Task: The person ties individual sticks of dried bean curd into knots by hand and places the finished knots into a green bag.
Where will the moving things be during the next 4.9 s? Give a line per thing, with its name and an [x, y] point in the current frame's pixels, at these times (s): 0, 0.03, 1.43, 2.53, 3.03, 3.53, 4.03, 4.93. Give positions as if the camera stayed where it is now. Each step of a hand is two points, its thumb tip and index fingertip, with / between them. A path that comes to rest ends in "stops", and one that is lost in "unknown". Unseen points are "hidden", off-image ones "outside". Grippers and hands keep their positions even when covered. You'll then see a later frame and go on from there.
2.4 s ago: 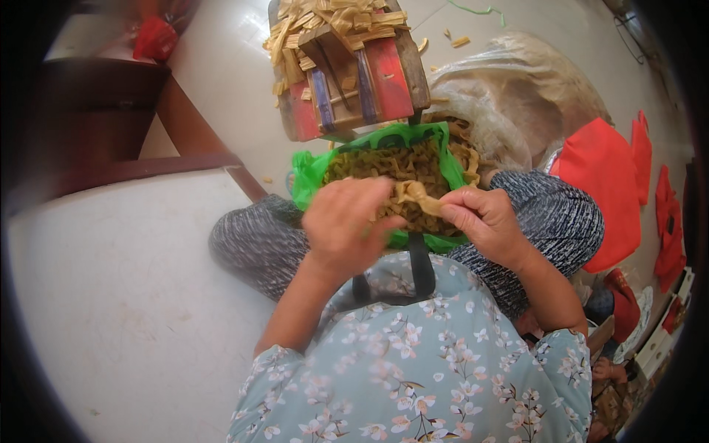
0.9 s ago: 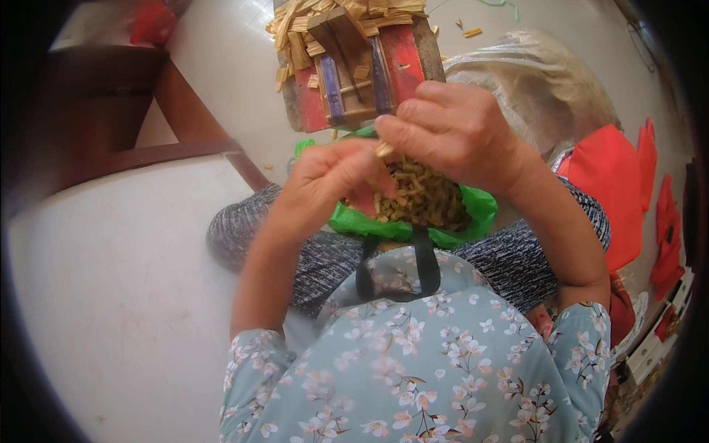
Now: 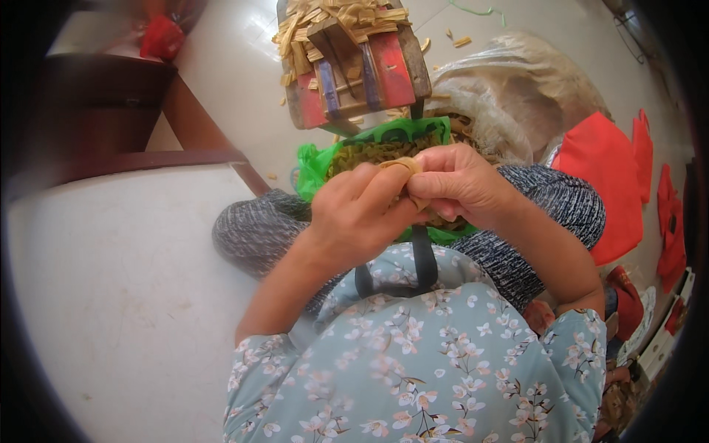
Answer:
long strip of dried bean curd: [405, 167] [405, 164] [444, 154] [484, 162] [427, 191] [459, 204] [422, 196] [418, 223]
left hand: [407, 204]/[404, 199] [408, 200]/[404, 198] [296, 158]/[305, 161] [279, 159]/[284, 180] [415, 182]/[403, 186] [275, 151]/[288, 168] [394, 189]/[407, 212] [394, 228]/[391, 221]
right hand: [410, 177]/[404, 192] [410, 174]/[403, 188] [463, 149]/[449, 117] [492, 151]/[479, 123] [439, 190]/[426, 156] [473, 203]/[461, 172] [445, 205]/[438, 178] [443, 231]/[448, 228]

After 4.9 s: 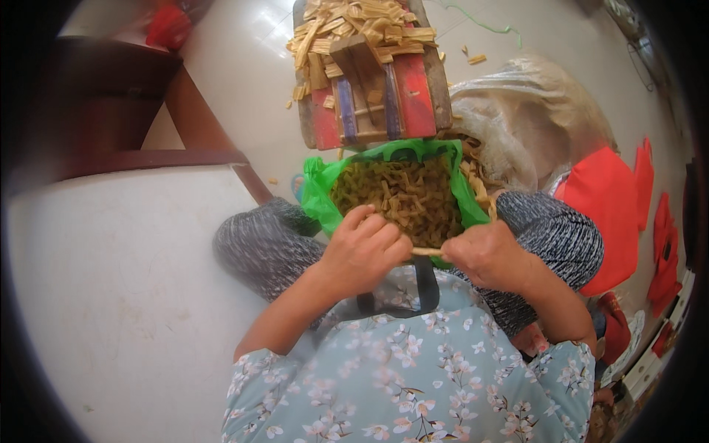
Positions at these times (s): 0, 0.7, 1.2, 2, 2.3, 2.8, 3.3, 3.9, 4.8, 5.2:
long strip of dried bean curd: [427, 251] [362, 74] [417, 171] [405, 237] [428, 289] [454, 268] [439, 231] [423, 230] [404, 223] [422, 225]
left hand: [402, 254]/[400, 248] [329, 83]/[326, 76] [351, 168]/[357, 155] [411, 293]/[416, 273] [437, 313]/[441, 307] [431, 261]/[429, 265] [424, 264]/[424, 263] [390, 217]/[389, 225] [393, 220]/[399, 202] [403, 230]/[411, 207]
right hand: [450, 260]/[455, 257] [399, 72]/[402, 69] [448, 167]/[437, 159] [426, 263]/[419, 257] [450, 342]/[441, 316] [469, 280]/[458, 279] [436, 240]/[429, 216] [458, 236]/[446, 193] [427, 243]/[420, 231] [428, 237]/[428, 230]

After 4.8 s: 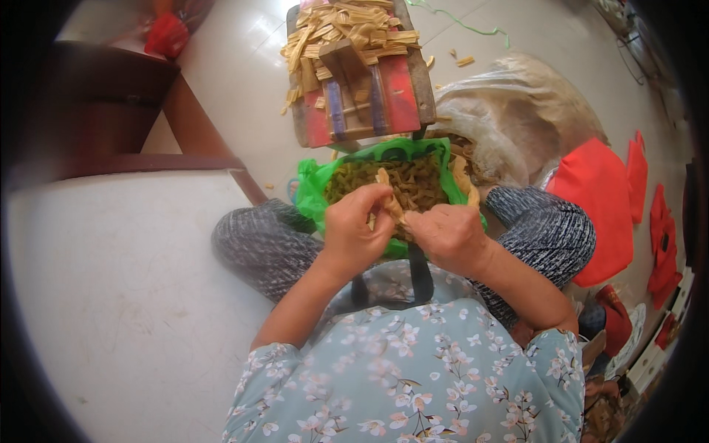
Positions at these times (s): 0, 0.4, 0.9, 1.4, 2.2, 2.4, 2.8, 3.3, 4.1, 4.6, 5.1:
long strip of dried bean curd: [394, 210] [411, 210] [406, 240] [354, 77] [396, 198] [396, 183] [385, 252] [419, 203] [421, 206] [405, 210] [404, 207]
left hand: [384, 208]/[388, 189] [393, 216]/[399, 193] [378, 240]/[378, 232] [323, 91]/[323, 86] [381, 198]/[386, 213] [340, 206]/[357, 221] [401, 305]/[403, 278] [410, 239]/[413, 240] [411, 223]/[403, 216] [367, 196]/[364, 209] [338, 178]/[350, 183]
right hand: [418, 230]/[410, 217] [417, 222]/[418, 215] [430, 245]/[437, 240] [394, 75]/[390, 72] [415, 184]/[402, 171] [434, 153]/[426, 142] [432, 295]/[440, 283] [428, 226]/[414, 228] [423, 211]/[404, 187] [434, 214]/[422, 194] [445, 222]/[442, 212]

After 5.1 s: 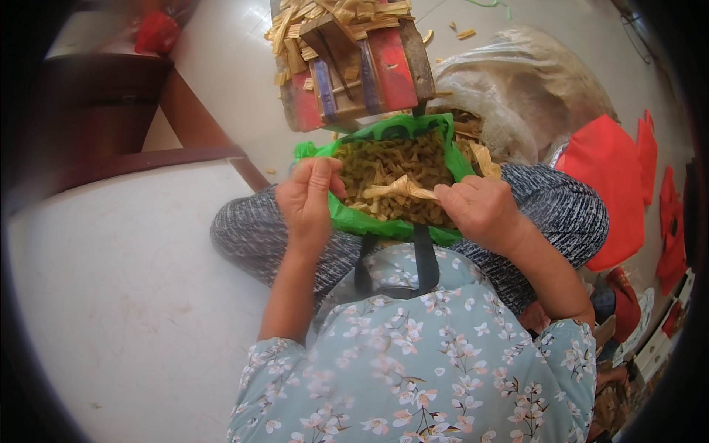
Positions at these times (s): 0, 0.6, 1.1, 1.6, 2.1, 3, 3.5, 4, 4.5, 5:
long strip of dried bean curd: [405, 189] [395, 201] [411, 208] [400, 175] [341, 49] [409, 205] [354, 406] [415, 214] [438, 217] [437, 203]
left hand: [332, 162]/[346, 167] [380, 195]/[384, 178] [391, 205]/[397, 191] [358, 169]/[362, 149] [306, 63]/[304, 54] [406, 209]/[416, 225] [245, 441]/outside [415, 260]/[411, 244] [426, 233]/[424, 227] [406, 232]/[410, 223]
right hand: [450, 205]/[446, 194] [416, 222]/[413, 214] [424, 216]/[424, 212] [433, 186]/[438, 181] [377, 42]/[381, 39] [424, 201]/[415, 189] [429, 331]/[394, 330] [429, 248]/[418, 256] [448, 212]/[428, 206] [449, 207]/[434, 180]

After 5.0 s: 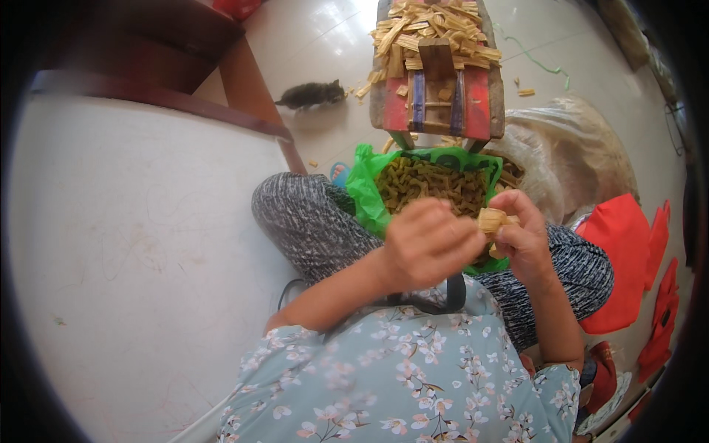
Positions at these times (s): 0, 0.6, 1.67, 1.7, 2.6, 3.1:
long strip of dried bean curd: [494, 224] [475, 235] [453, 252] [453, 253] [486, 123] [469, 170]
left hand: [465, 240]/[474, 232] [461, 225]/[458, 227] [427, 247]/[428, 240] [425, 248]/[425, 241] [418, 131]/[420, 118] [438, 172]/[444, 196]
right hand: [499, 233]/[492, 207] [487, 231]/[479, 195] [474, 264]/[477, 261] [475, 266]/[479, 264] [505, 137]/[497, 123] [499, 160]/[492, 143]

